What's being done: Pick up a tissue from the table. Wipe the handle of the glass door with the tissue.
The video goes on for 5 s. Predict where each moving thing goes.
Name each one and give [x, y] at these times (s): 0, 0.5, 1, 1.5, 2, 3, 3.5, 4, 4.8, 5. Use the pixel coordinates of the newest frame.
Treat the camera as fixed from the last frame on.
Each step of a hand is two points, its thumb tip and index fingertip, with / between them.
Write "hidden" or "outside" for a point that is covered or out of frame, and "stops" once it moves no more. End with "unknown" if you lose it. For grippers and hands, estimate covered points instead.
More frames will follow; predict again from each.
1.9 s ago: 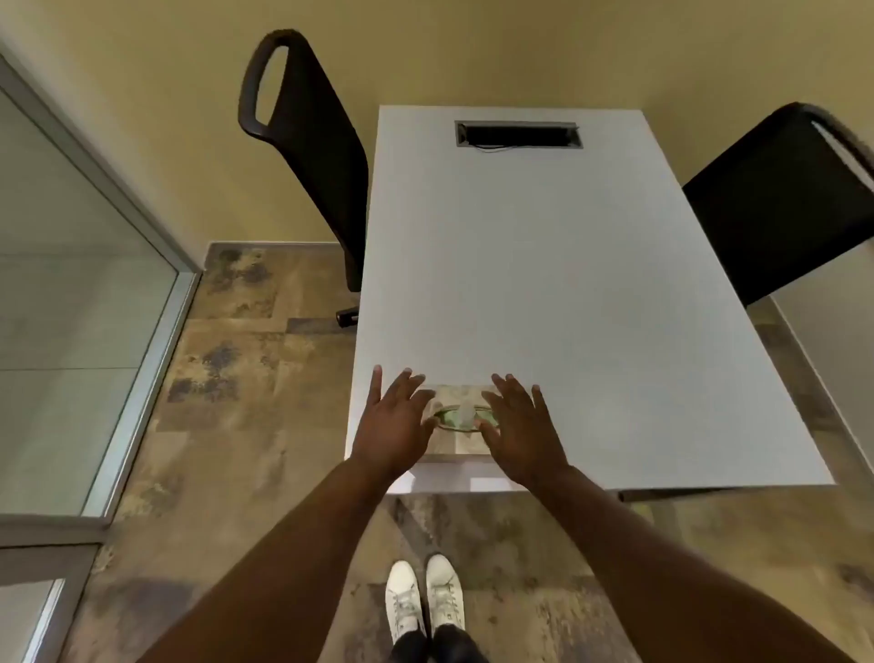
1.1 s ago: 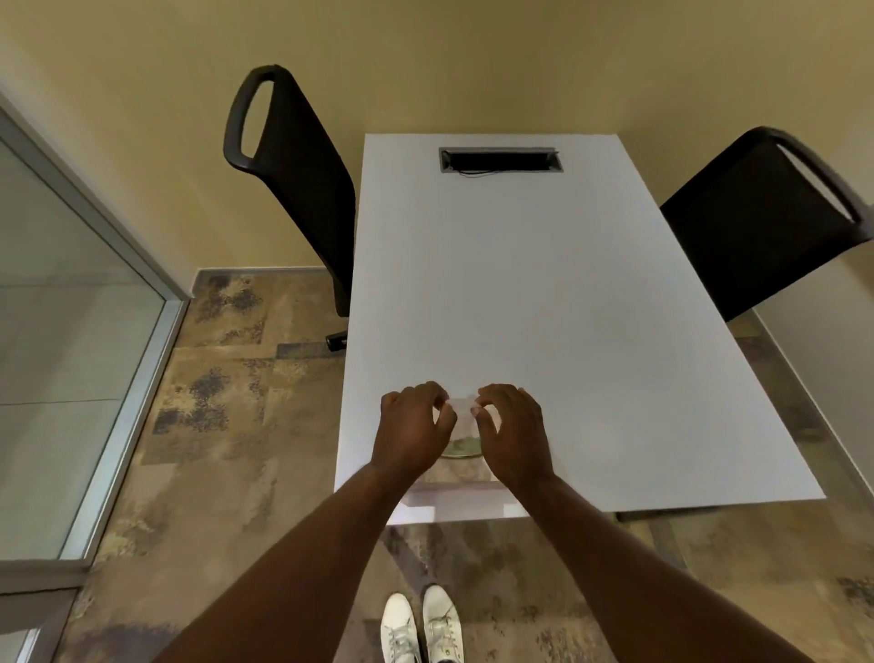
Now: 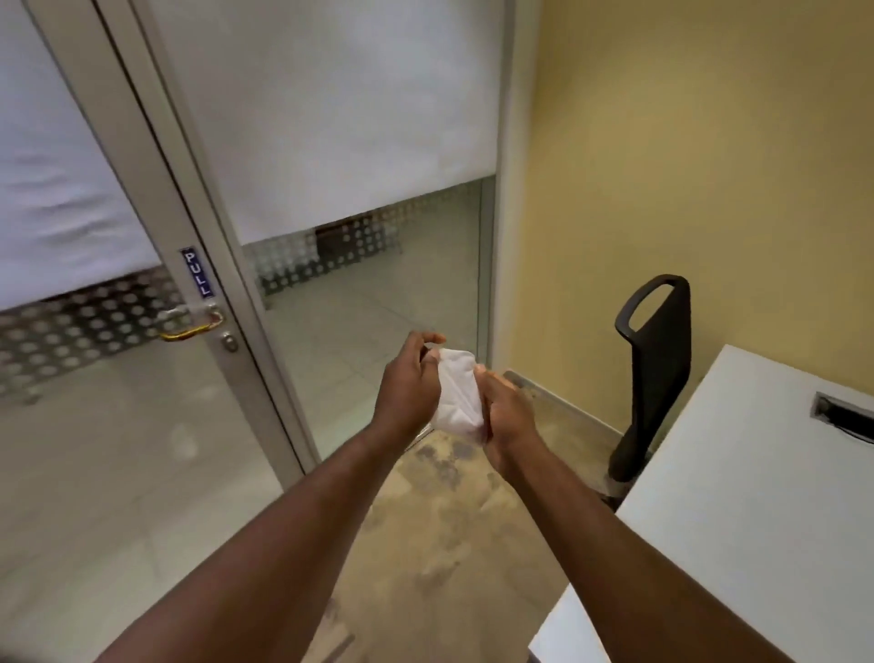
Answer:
white paper tissue: [459, 394] [252, 364] [164, 322] [202, 295] [233, 292] [200, 314] [199, 315] [209, 326] stops
left hand: [430, 352]/[444, 342] [223, 310]/[231, 303] [63, 261]/[40, 232] [53, 214]/[9, 175] [92, 138]/[56, 96] stops
right hand: [475, 370]/[458, 375] [239, 349]/[232, 355] [154, 313]/[148, 326] [198, 285]/[189, 291] [229, 281]/[229, 281] [220, 320]/[206, 312] [213, 313]/[206, 313] [216, 315]/[210, 315] [205, 313]/[211, 318] [202, 320]/[207, 322]

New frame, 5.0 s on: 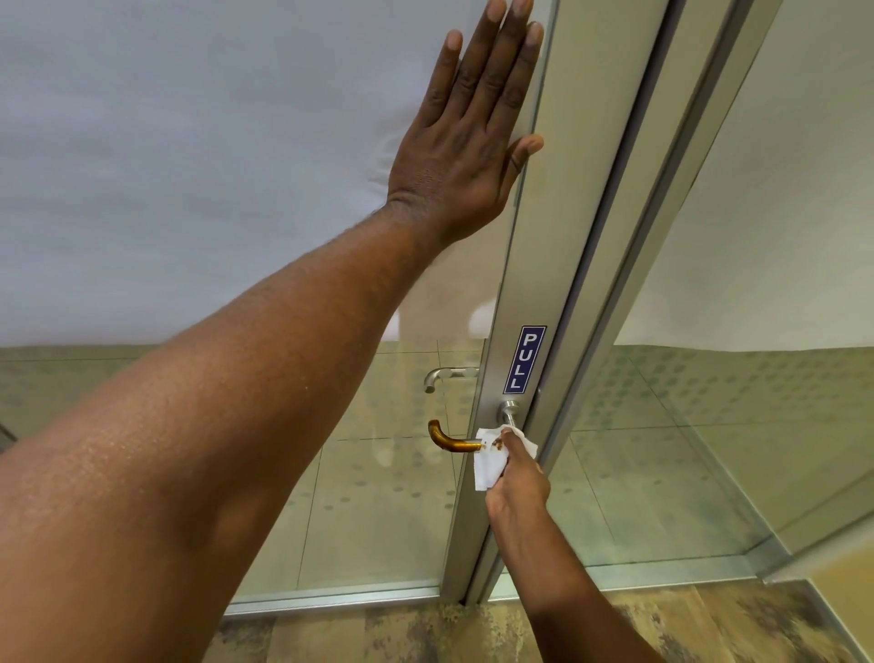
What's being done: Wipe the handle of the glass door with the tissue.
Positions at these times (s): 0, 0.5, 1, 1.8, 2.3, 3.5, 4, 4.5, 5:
white paper tissue: [493, 455] [449, 461] [443, 461] [444, 442] [417, 447] [540, 418] [504, 425] [470, 432] [438, 438]
right hand: [497, 433]/[500, 436] [449, 438]/[456, 444] [431, 444]/[440, 432] [449, 445]/[447, 444] [420, 420]/[433, 434] [519, 419]/[542, 426] [437, 440]/[435, 438] [431, 438]/[424, 429] [458, 476]/[438, 456]

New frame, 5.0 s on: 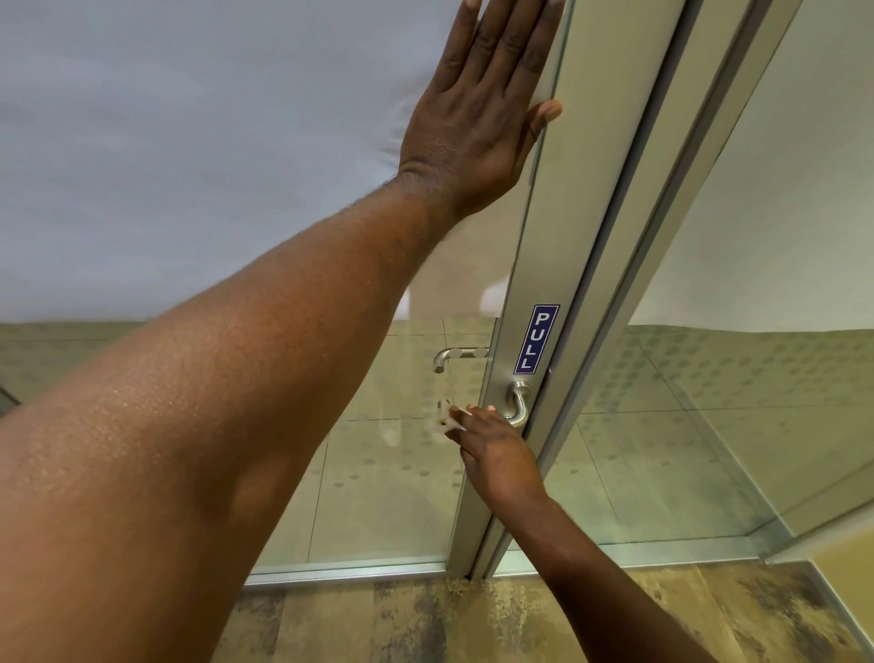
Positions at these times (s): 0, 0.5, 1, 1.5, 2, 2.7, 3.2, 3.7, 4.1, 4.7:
white paper tissue: [448, 417] [500, 426] [520, 397] [532, 407] [545, 424] [531, 409] [510, 417] [500, 408] [499, 405] [529, 396]
right hand: [468, 454]/[449, 435] [517, 454]/[501, 436] [548, 422]/[526, 401] [542, 426]/[528, 409] [549, 431]/[554, 431] [541, 419]/[530, 401] [533, 460]/[512, 419] [517, 473]/[501, 419] [504, 468]/[501, 412] [546, 437]/[533, 386]

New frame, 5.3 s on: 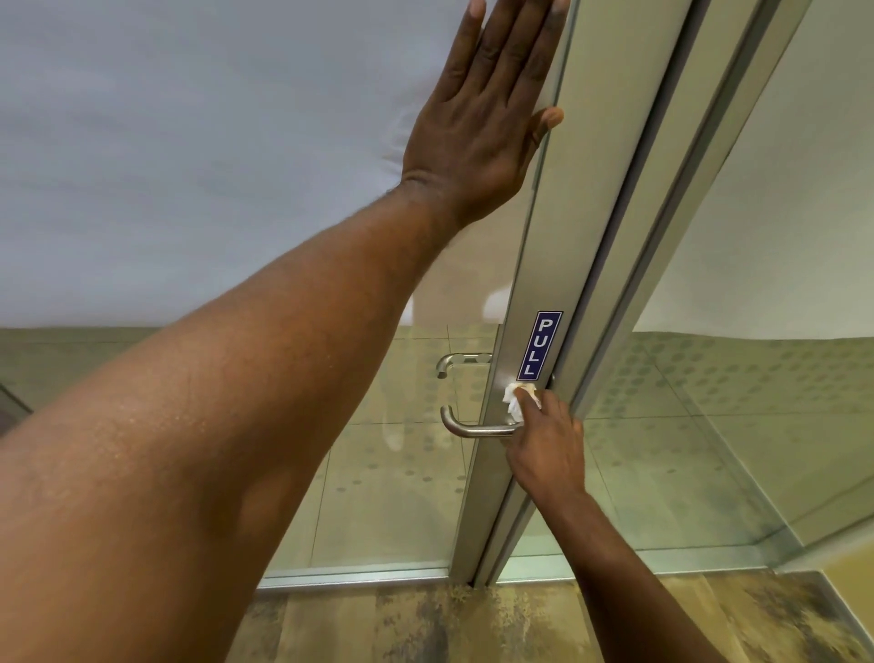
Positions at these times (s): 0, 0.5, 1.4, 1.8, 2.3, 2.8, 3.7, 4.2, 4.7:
white paper tissue: [518, 399] [527, 407] [528, 414] [523, 412] [525, 413] [514, 405] [439, 414] [460, 443] [512, 446]
left hand: [546, 94]/[530, 5] [546, 94]/[530, 5] [548, 99]/[533, 11] [544, 97]/[529, 10] [547, 99]/[532, 11] [547, 98]/[529, 12] [549, 105]/[533, 19] [545, 111]/[531, 29] [565, 111]/[549, 16]
right hand: [519, 437]/[518, 395] [527, 423]/[523, 419] [546, 425]/[533, 410] [540, 442]/[525, 416] [545, 430]/[531, 413] [521, 414]/[515, 409] [443, 433]/[447, 424] [443, 445]/[447, 420] [527, 461]/[522, 446]

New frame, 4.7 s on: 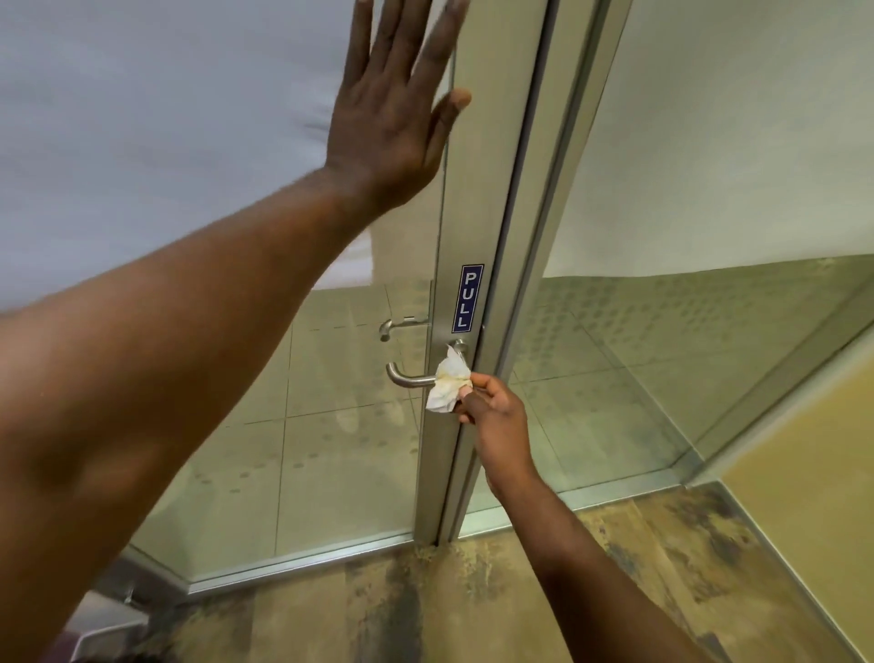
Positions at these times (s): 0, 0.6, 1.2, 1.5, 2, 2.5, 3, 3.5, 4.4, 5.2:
white paper tissue: [449, 381] [431, 412] [448, 417] [450, 422] [456, 402] [491, 382] [464, 355] [459, 365] [468, 370] [460, 339]
left hand: [456, 79]/outside [419, 415]/[428, 417] [431, 411]/[422, 394] [419, 408]/[421, 403] [442, 399]/[435, 367] [379, 251]/[348, 183] [380, 205]/[354, 141] [384, 214]/[358, 146] stops
right hand: [463, 392]/[458, 380] [464, 406]/[456, 392] [456, 423]/[452, 407] [464, 419]/[454, 405] [457, 411]/[455, 382] [486, 383]/[490, 369] [470, 356]/[467, 352] [463, 368]/[463, 358] [462, 381]/[470, 372] [460, 341]/[467, 337]

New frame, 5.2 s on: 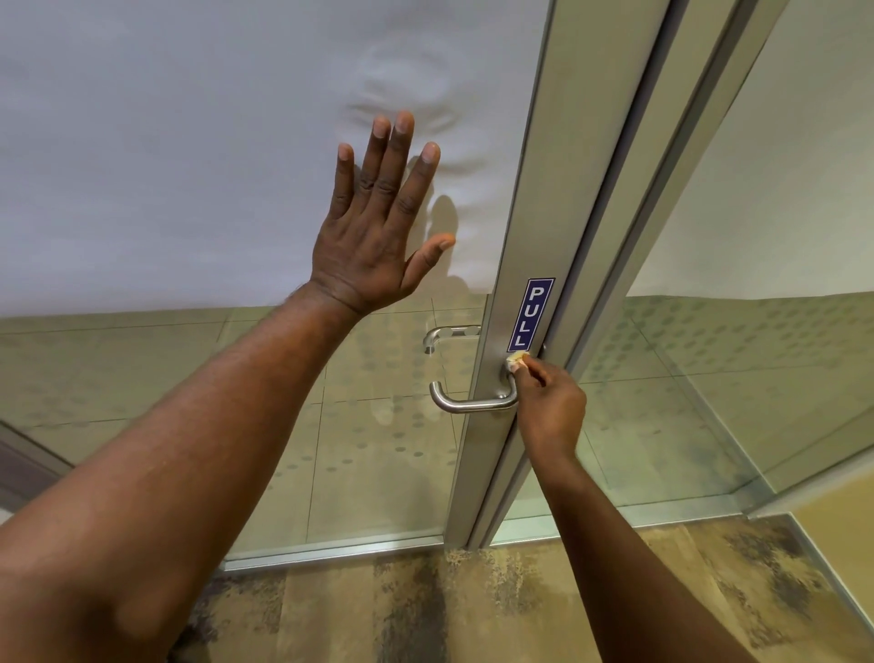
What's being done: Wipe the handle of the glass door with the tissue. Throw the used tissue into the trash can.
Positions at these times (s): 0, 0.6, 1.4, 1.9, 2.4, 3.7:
white paper tissue: [516, 361] [457, 399] [440, 385] [289, 403] outside outside
left hand: [444, 218]/[410, 130] [443, 218]/[412, 136] [426, 285]/[401, 199] [293, 452]/[266, 395] outside outside
right hand: [516, 364]/[525, 357] [457, 404]/[458, 396] [447, 389]/[451, 378] [320, 409]/[305, 399] outside outside

